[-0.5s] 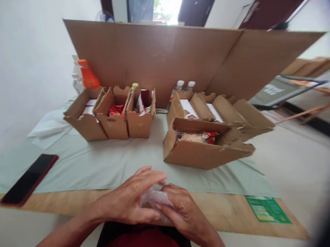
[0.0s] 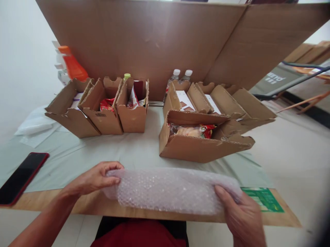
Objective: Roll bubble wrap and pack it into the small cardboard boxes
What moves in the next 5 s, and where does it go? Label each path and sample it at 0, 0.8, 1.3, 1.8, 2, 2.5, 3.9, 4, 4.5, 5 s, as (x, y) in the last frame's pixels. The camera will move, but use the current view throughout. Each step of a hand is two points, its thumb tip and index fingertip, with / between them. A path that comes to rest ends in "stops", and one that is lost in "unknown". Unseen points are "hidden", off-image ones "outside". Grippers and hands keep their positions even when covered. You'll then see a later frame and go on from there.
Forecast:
clear bubble wrap strip: (170, 191) (153, 180) (150, 179) (155, 179) (156, 179) (153, 192) (143, 172) (140, 172) (140, 170) (142, 169)
left hand: (122, 179)/(124, 175) (135, 190)/(139, 174) unknown
right hand: (212, 183)/(210, 182) (188, 189)/(189, 174) (182, 178)/(177, 174) (191, 173)/(188, 166) (191, 172)/(189, 168) (174, 223)/(170, 194) (157, 195)/(146, 194) (155, 194)/(146, 192) (154, 193)/(146, 189) (152, 189)/(146, 182)

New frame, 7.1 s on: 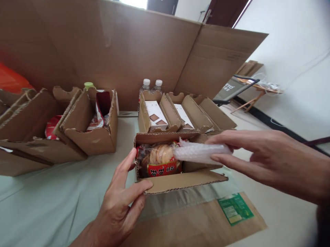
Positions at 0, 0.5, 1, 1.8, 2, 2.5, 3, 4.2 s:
clear bubble wrap strip: (199, 160) (189, 164) (152, 204) (152, 204) (152, 204) (152, 204) (152, 204) hidden
cardboard box with rice cracker pack: (175, 163) (173, 160) (173, 159) (137, 190) (147, 176) (146, 169) (143, 160) (133, 123)
left hand: (137, 186)/(154, 184) (137, 184)/(146, 172) (144, 188)/(129, 156) (92, 197)/(94, 165) (106, 185)/(96, 161) (129, 225)/(117, 181) (125, 198)/(119, 173) (124, 153)/(117, 141)

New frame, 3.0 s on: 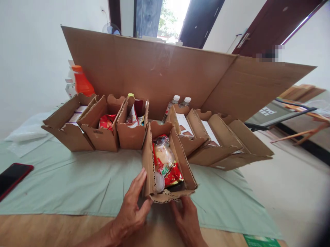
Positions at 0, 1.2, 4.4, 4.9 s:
cardboard box with rice cracker pack: (167, 165) (160, 131) (159, 121) (159, 121)
cardboard box with maroon and white pouch: (133, 123) (133, 123) hidden (179, 163)
left hand: (148, 194)/(146, 170) (149, 155)/(144, 143) (61, 168)/(71, 163) (40, 127)/(43, 125)
right hand: (170, 192)/(169, 190) (189, 143)/(185, 140) unknown

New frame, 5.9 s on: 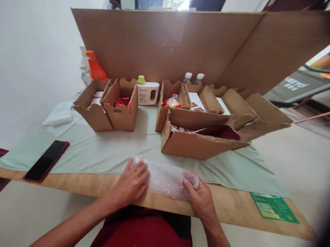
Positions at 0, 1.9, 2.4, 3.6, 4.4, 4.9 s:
clear bubble wrap strip: (165, 178) (168, 178) (185, 176) (149, 174) (146, 160) (145, 158)
left hand: (144, 181)/(149, 174) (145, 183)/(163, 177) (151, 163)/(148, 154) (126, 209)/(142, 193) (138, 184)/(140, 168) (136, 186)/(145, 180)
right hand: (184, 177)/(181, 174) (174, 183)/(175, 177) (222, 175)/(219, 167) (161, 194)/(156, 193) (158, 190)/(149, 186) (158, 184)/(149, 180)

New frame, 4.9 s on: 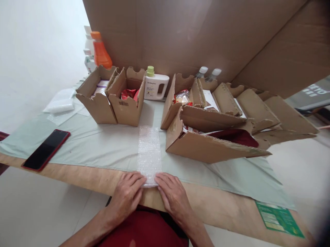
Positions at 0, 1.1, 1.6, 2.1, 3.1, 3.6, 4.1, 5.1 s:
clear bubble wrap strip: (150, 156) (150, 158) (151, 165) (147, 170) (201, 191) (201, 164) (201, 147) (150, 95)
cardboard box with maroon and white pouch: (214, 136) (214, 136) (214, 136) (214, 136) (214, 136) (222, 138) (223, 139) (182, 149)
left hand: (138, 185)/(147, 179) (142, 174)/(147, 166) (142, 177)/(147, 169) (139, 168)/(141, 159) (162, 174)/(169, 156) (181, 145)/(196, 145) (181, 146)/(197, 147) (163, 157)/(154, 140)
right hand: (161, 185)/(152, 180) (159, 181)/(153, 175) (158, 184)/(153, 176) (157, 180)/(152, 173) (211, 202)/(201, 193) unknown

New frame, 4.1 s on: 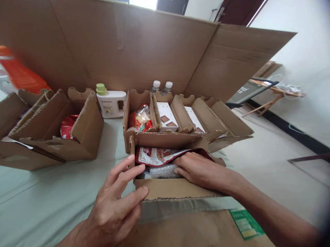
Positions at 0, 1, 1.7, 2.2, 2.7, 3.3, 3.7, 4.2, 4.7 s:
clear bubble wrap strip: (164, 172) (86, 126) stops
cardboard box with rice cracker pack: (140, 115) (140, 115) (140, 115) (140, 115) (140, 115) (140, 115) (141, 117) (140, 120) (134, 124)
cardboard box with maroon and white pouch: (178, 168) (138, 187) (134, 186) (127, 177) (116, 161) (108, 132) (106, 128) (106, 126) (98, 125)
left hand: (132, 193)/(149, 192) (105, 224)/(103, 185) (56, 225)/(72, 170) unknown
right hand: (176, 169)/(173, 170) (164, 217)/(167, 189) (141, 239)/(151, 215) (141, 221)/(150, 191) (132, 221)/(137, 193) (134, 169)/(137, 150) (140, 134)/(140, 132) (143, 139)/(142, 136) (65, 145)/(64, 128)

